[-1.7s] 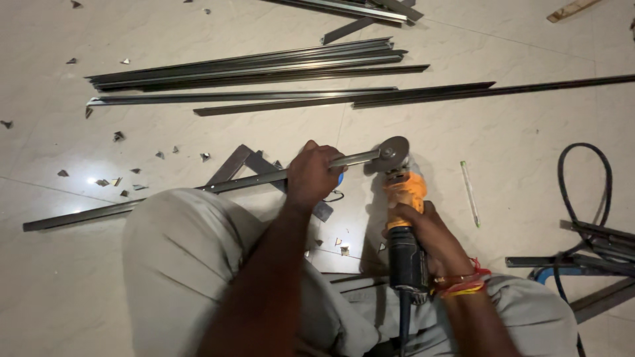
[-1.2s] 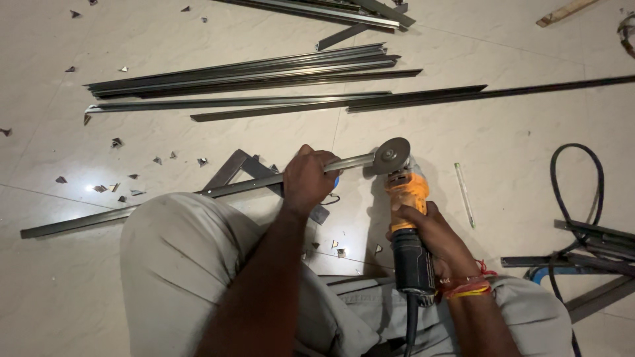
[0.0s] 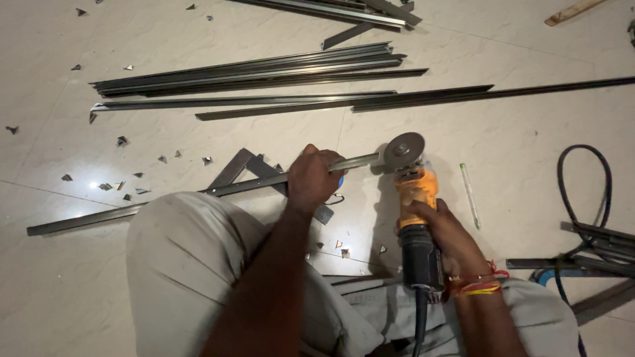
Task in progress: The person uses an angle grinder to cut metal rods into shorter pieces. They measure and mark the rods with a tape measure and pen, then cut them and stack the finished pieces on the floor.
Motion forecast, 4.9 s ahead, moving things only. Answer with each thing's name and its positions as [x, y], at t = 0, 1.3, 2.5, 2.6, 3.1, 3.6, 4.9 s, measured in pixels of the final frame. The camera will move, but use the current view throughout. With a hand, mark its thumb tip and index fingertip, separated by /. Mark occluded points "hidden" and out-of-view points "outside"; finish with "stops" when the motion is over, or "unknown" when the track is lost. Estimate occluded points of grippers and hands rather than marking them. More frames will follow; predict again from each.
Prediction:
orange and black angle grinder: [417, 212] [443, 185] [423, 191] [422, 191] [418, 192] [415, 199] [414, 205]
short mitred metal rod: [206, 193] [211, 125] [211, 125] [211, 125] [211, 125] [211, 125] [260, 100]
left hand: [344, 168]/[345, 167] [409, 269]/[444, 237] [429, 218]/[399, 195] [432, 221]/[398, 195] [414, 230]/[399, 206] [413, 240]/[391, 206] [286, 111]/[289, 100]
right hand: [409, 203]/[411, 204] [437, 182]/[414, 186] [425, 181]/[405, 189] [425, 180]/[404, 189] [451, 190]/[442, 192] [441, 204]/[448, 200] [435, 210]/[438, 231]

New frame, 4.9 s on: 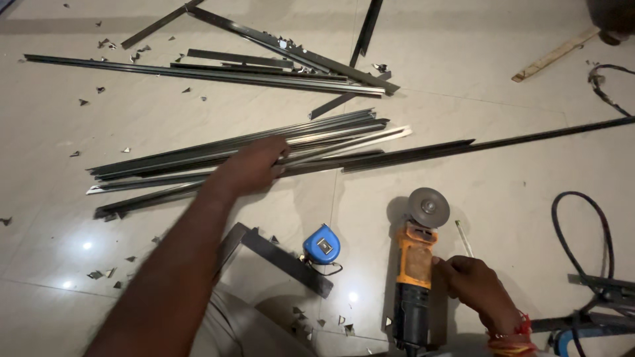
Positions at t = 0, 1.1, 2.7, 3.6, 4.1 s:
bundle of dark metal rods: [243, 159] [246, 151] [284, 12] [304, 41] [330, 133]
left hand: [280, 171]/[282, 160] [262, 165]/[256, 134] outside [344, 83]/[330, 79] [376, 124]/[365, 128]
right hand: [437, 260]/[444, 282] [448, 264]/[456, 282] [434, 241]/[433, 255] [462, 236]/[456, 248] [343, 277]/[360, 230]

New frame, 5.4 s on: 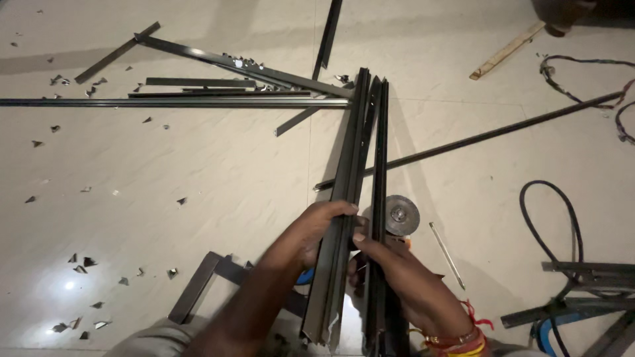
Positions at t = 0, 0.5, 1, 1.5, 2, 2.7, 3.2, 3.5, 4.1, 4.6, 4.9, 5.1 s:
left hand: [353, 207]/[361, 216] [347, 204]/[352, 209] [338, 196]/[354, 206] [341, 203]/[358, 218] [335, 200]/[348, 204] [343, 202]/[349, 215] [333, 200]/[344, 211] [338, 202]/[343, 214] [354, 210]/[358, 227] [335, 199]/[343, 215] [333, 200]/[344, 217] [340, 203]/[346, 216]
right hand: [360, 237]/[353, 257] [404, 215]/[382, 219] [385, 230]/[373, 233] [358, 233]/[358, 242] [364, 234]/[361, 239] [358, 228]/[359, 233] [369, 226]/[362, 229] [358, 233]/[357, 240] [343, 240]/[347, 242] [363, 236]/[359, 230] [368, 236]/[357, 235] [349, 237]/[348, 238]

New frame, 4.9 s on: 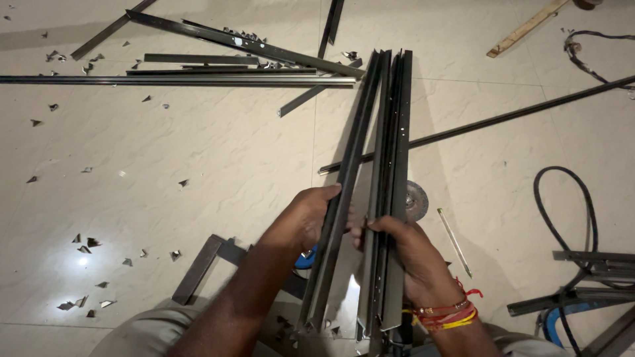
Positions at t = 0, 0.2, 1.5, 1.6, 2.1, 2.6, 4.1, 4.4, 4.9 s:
bundle of dark metal rods: [371, 188] [369, 189] [368, 188] [368, 188] [367, 189] [364, 188] [234, 67] [297, 70] [174, 77]
left hand: [338, 184]/[349, 201] [345, 187]/[351, 201] [345, 196]/[348, 198] [340, 196]/[342, 192] [358, 190]/[352, 200] [361, 187]/[370, 204] [335, 122]/[314, 112] [341, 138]/[324, 109] [261, 95]/[220, 98]
right hand: [374, 222]/[362, 220] [354, 222]/[353, 222] [360, 226]/[362, 228] [364, 227]/[363, 227] [363, 223]/[364, 223] [360, 225]/[351, 225] [308, 191]/[320, 157] [300, 188]/[307, 163] [307, 172]/[320, 157]

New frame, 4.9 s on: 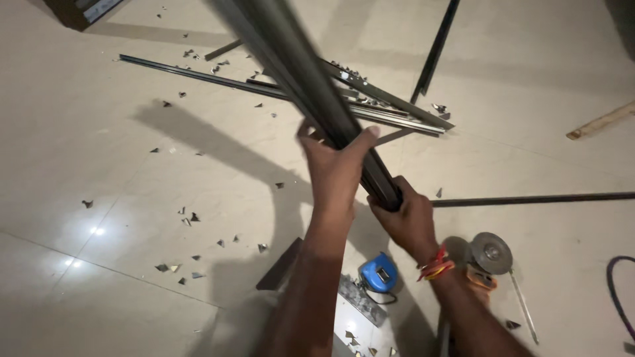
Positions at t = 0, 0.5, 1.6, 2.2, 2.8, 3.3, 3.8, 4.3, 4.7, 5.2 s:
bundle of dark metal rods: [317, 97] [242, 135] [241, 141] stops
long dark metal rod: [551, 199] [551, 199] [546, 197] [551, 150] [230, 163] [209, 222] [229, 228] stops
left hand: [370, 126]/[323, 119] [316, 121]/[278, 126] [325, 121]/[307, 117] [322, 111]/[315, 112] [239, 153]/[225, 152] [220, 185]/[219, 193] [346, 223]/[343, 213] [327, 195]/[331, 197] [327, 176]/[328, 175] [333, 159]/[339, 154]
right hand: [371, 202]/[385, 191] [334, 179]/[350, 166] [423, 201]/[418, 215] [458, 177]/[458, 177] [370, 262]/[369, 254] [394, 240]/[386, 232] [389, 261]/[398, 252] [438, 283]/[435, 296] [450, 282]/[446, 295] [474, 292]/[468, 304]

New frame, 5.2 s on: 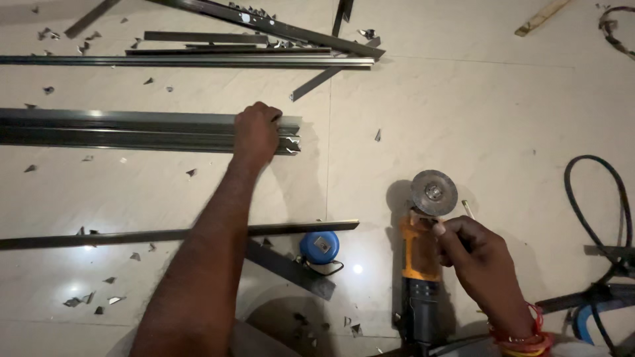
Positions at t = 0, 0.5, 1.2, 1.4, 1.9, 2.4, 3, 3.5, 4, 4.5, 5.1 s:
long dark metal rod: [159, 236] [159, 236] [159, 236] [159, 236] [159, 236] [140, 236] [152, 240] [155, 238] stops
short mitred metal rod: [139, 118] [148, 98] [127, 222] [134, 227] [138, 218] [145, 214] [154, 224] [156, 223] stops
left hand: [275, 121]/[281, 114] [279, 87]/[277, 73] [326, 224]/[314, 225] [321, 247]/[314, 240] [303, 202]/[311, 189] [316, 217]/[325, 202] [314, 225]/[319, 218] [314, 226]/[321, 212] [314, 225]/[323, 210] [313, 227]/[320, 217] [316, 226]/[324, 213]
right hand: [439, 228]/[436, 240] [431, 225]/[425, 235] [352, 228]/[345, 211] [340, 231]/[334, 234] [354, 213]/[355, 204] [349, 208]/[341, 212] [352, 208]/[347, 217] [352, 207]/[347, 219] [351, 207]/[346, 219] [351, 208]/[347, 220] [346, 209]/[344, 214]

